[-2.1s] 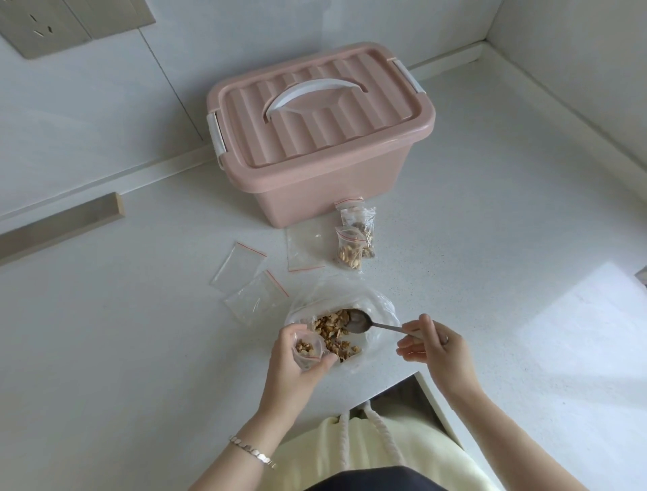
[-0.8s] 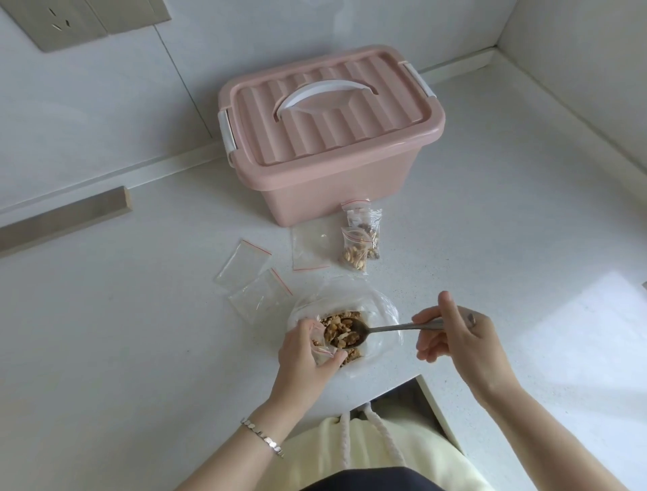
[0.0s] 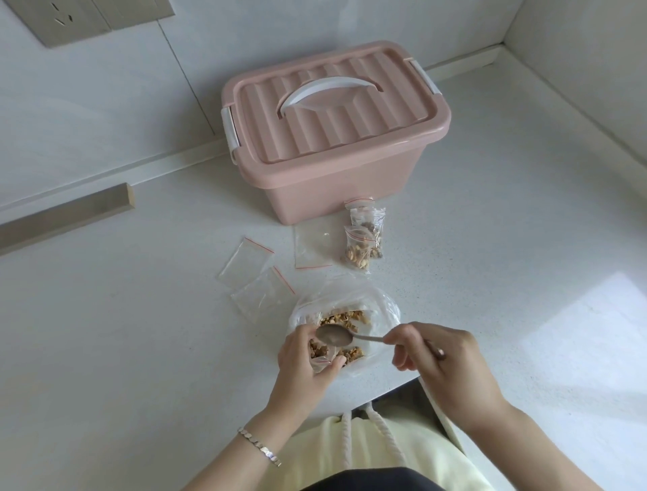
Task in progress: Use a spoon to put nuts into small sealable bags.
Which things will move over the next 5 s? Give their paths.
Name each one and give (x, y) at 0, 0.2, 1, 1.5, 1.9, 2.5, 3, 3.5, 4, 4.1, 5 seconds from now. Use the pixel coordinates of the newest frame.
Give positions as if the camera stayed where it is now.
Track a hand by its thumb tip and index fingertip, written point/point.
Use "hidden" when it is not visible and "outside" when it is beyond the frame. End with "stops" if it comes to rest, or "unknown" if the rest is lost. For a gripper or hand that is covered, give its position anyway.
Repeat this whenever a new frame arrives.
metal spoon: (369, 338) (396, 329) (400, 347) (374, 336) (362, 347) (407, 325) (406, 326) (407, 324) (402, 320) (400, 318) (386, 289)
small clear zip bag: (321, 352) (317, 351) (316, 350) (326, 350) (324, 356) (308, 260) (348, 246) (342, 256) (353, 225) (349, 232) (349, 232)
left hand: (344, 358)/(328, 334) (339, 357)/(325, 335) (338, 359)/(324, 337) (345, 353)/(324, 324) (344, 360)/(331, 335) (337, 259)/(313, 246) (370, 259)/(335, 228) (349, 268)/(339, 255) (354, 240)/(343, 223) (333, 241)/(333, 224) (320, 265)/(316, 261)
right hand: (406, 327)/(382, 349) (425, 310)/(410, 338) (445, 327)/(421, 347) (411, 317)/(387, 340) (389, 331)/(375, 356) (446, 302)/(424, 329) (441, 308)/(418, 334) (442, 306)/(419, 332) (436, 301)/(416, 328) (434, 298)/(414, 327) (422, 253)/(386, 290)

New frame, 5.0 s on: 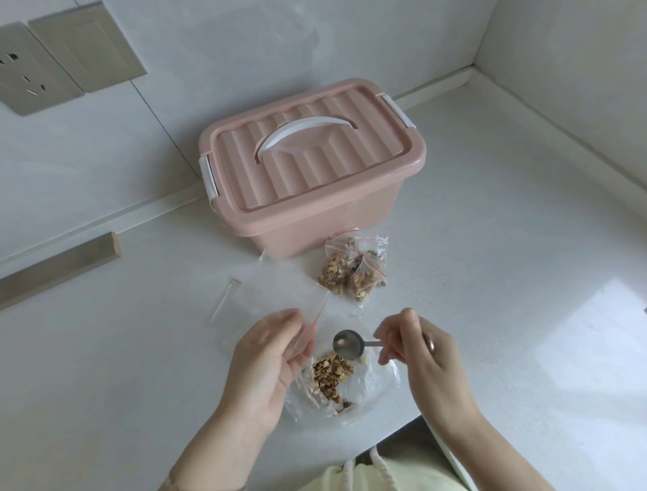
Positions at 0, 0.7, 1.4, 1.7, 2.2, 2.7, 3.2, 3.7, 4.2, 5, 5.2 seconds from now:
metal spoon: (371, 344) (355, 387) (372, 396) (365, 401) (370, 390) (392, 376) (383, 408) (375, 413) (394, 394) (368, 391) (381, 385)
small clear zip bag: (288, 294) (321, 327) (340, 352) (337, 351) (342, 359) (341, 368) (334, 387) (329, 389) (285, 403) (305, 401) (299, 396)
left hand: (304, 318)/(300, 314) (340, 353)/(305, 317) (356, 378)/(371, 364) (353, 369)/(365, 367) (350, 367)/(357, 385) (330, 377)/(347, 345) (364, 433)/(364, 343) (348, 416)/(335, 347) (313, 417)/(294, 377) (333, 418)/(320, 381) (322, 404)/(309, 374)
right hand: (404, 305)/(372, 343) (357, 352)/(348, 364) (359, 360)/(350, 373) (349, 364)/(345, 373) (358, 359)/(355, 393) (358, 363)/(365, 385) (349, 371)/(355, 391) (340, 369)/(346, 394) (424, 354)/(404, 382) (397, 375)/(378, 393) (421, 371)/(396, 389)

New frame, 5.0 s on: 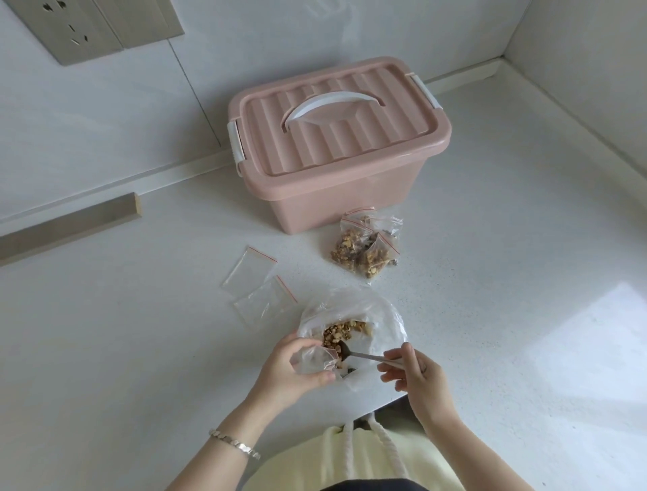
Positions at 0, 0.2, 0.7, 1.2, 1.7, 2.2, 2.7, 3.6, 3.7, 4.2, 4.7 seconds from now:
metal spoon: (374, 357) (386, 353) (401, 331) (366, 324) (401, 336) (377, 342) (366, 354) (373, 333) (364, 340) (358, 346) (380, 356)
small clear zip bag: (313, 360) (309, 354) (327, 348) (334, 345) (309, 346) (306, 349) (293, 348) (321, 354) (321, 354) (317, 356) (275, 364)
left hand: (339, 378)/(328, 345) (329, 365)/(320, 336) (348, 362)/(334, 316) (355, 360)/(335, 315) (333, 354)/(312, 326) (328, 363)/(304, 326) (316, 359)/(291, 323) (338, 365)/(323, 322) (340, 365)/(325, 322) (343, 363)/(327, 332) (295, 364)/(283, 351)
right hand: (403, 345)/(383, 360) (426, 343)/(401, 358) (461, 290)/(431, 322) (374, 286)/(371, 318) (428, 312)/(415, 337) (411, 328)/(393, 343) (393, 341)/(375, 354) (406, 298)/(388, 329) (389, 310)/(375, 339) (395, 311)/(375, 342) (402, 336)/(390, 359)

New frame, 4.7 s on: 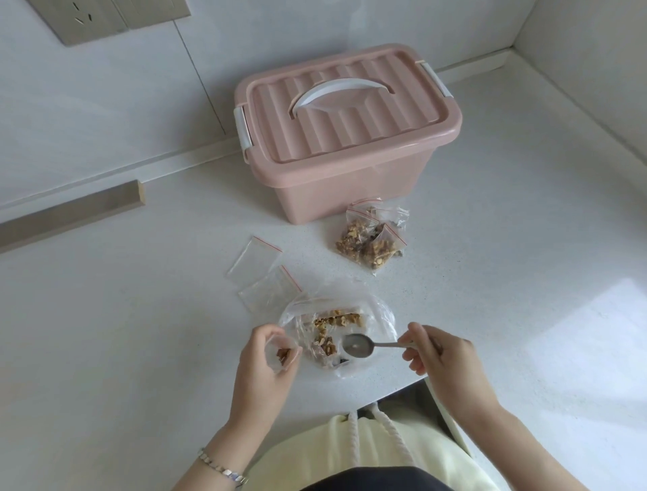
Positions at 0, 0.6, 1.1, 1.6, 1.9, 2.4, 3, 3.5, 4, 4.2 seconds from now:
metal spoon: (388, 345) (371, 361) (389, 348) (365, 346) (378, 350) (399, 328) (378, 331) (388, 330) (383, 338) (382, 337)
small clear zip bag: (282, 352) (307, 358) (304, 356) (307, 354) (307, 352) (322, 348) (324, 349) (315, 343) stops
left hand: (302, 353)/(289, 339) (321, 364)/(307, 348) (317, 363)/(305, 348) (322, 359)/(312, 344) (323, 355)/(311, 338) (339, 353)/(327, 331) (343, 350)/(328, 326) (335, 347)/(320, 329) stops
right hand: (411, 325)/(398, 348) (406, 336)/(390, 359) (430, 326)/(409, 347) (391, 332)/(375, 349) (416, 333)/(394, 351) (458, 301)/(429, 327) (409, 317)/(392, 343) (418, 323)/(400, 337) (422, 327)/(399, 340) (419, 328)/(396, 341)

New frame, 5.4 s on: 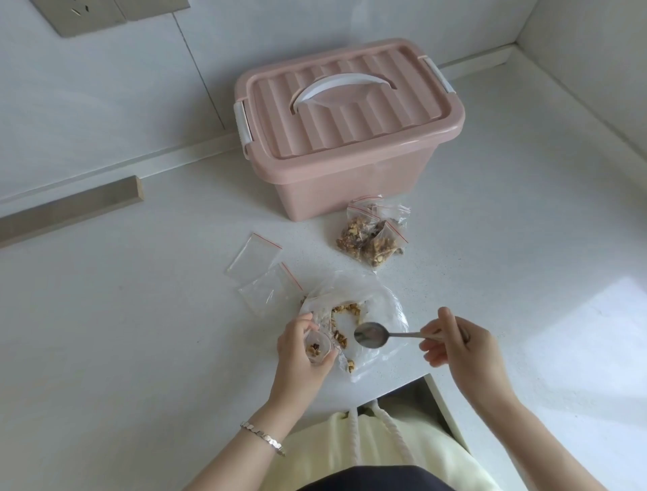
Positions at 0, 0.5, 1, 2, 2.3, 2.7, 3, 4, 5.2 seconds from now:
metal spoon: (404, 335) (381, 339) (375, 330) (380, 331) (408, 317) (393, 310) (383, 312) (399, 329) (388, 345)
small clear zip bag: (317, 345) (312, 342) (315, 341) (326, 344) (318, 342) (320, 335) (323, 330) (324, 345) (323, 343)
left hand: (336, 351)/(322, 330) (332, 344)/(317, 330) (334, 346)/(320, 327) (343, 343)/(325, 315) (334, 342)/(317, 323) (333, 336)/(322, 323) (335, 333)/(324, 318) (343, 354)/(329, 328) (341, 350)/(332, 323)
right hand: (439, 309)/(420, 336) (426, 325)/(399, 342) (408, 320)/(384, 332) (424, 317)/(398, 335) (449, 305)/(423, 321) (416, 306)/(402, 317) (414, 305)/(395, 316) (452, 307)/(424, 331) (434, 333)/(411, 348)

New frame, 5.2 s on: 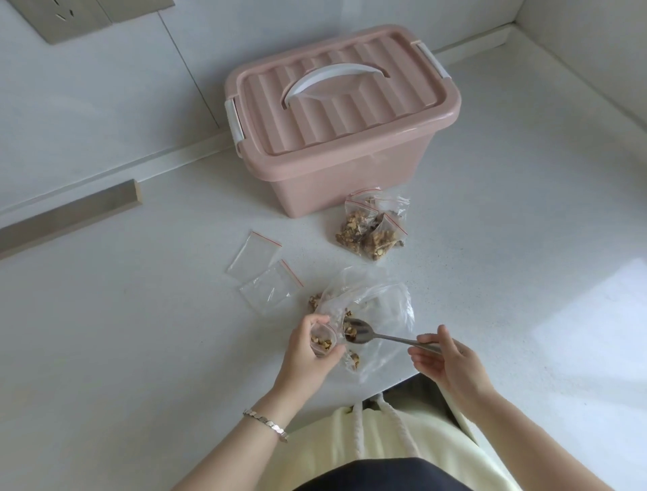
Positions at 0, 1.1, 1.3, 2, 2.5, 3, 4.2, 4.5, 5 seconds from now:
metal spoon: (390, 338) (416, 318) (411, 319) (409, 317) (400, 298) (400, 311) (426, 329) (416, 331) (425, 334)
small clear zip bag: (322, 339) (301, 256) (331, 222) (340, 233) stops
small clear zip bag: (271, 288) (271, 288) (271, 288) (272, 279) (343, 262) (381, 264) (374, 294) (387, 312) (397, 326)
left hand: (343, 345)/(333, 319) (322, 249)/(301, 242) (346, 223)/(324, 214) (280, 293)/(263, 280) (351, 284)/(328, 292) (371, 288)/(362, 257) (395, 307)/(388, 327) (395, 325)/(397, 345) (392, 331)/(375, 350)
right hand: (437, 325)/(413, 341) (442, 299)/(435, 327) (434, 299)/(432, 332) (436, 287)/(430, 324) (415, 262)/(397, 294) (393, 289)/(386, 301) (383, 325)/(372, 313) (379, 340)/(373, 327) (383, 329)/(379, 340)

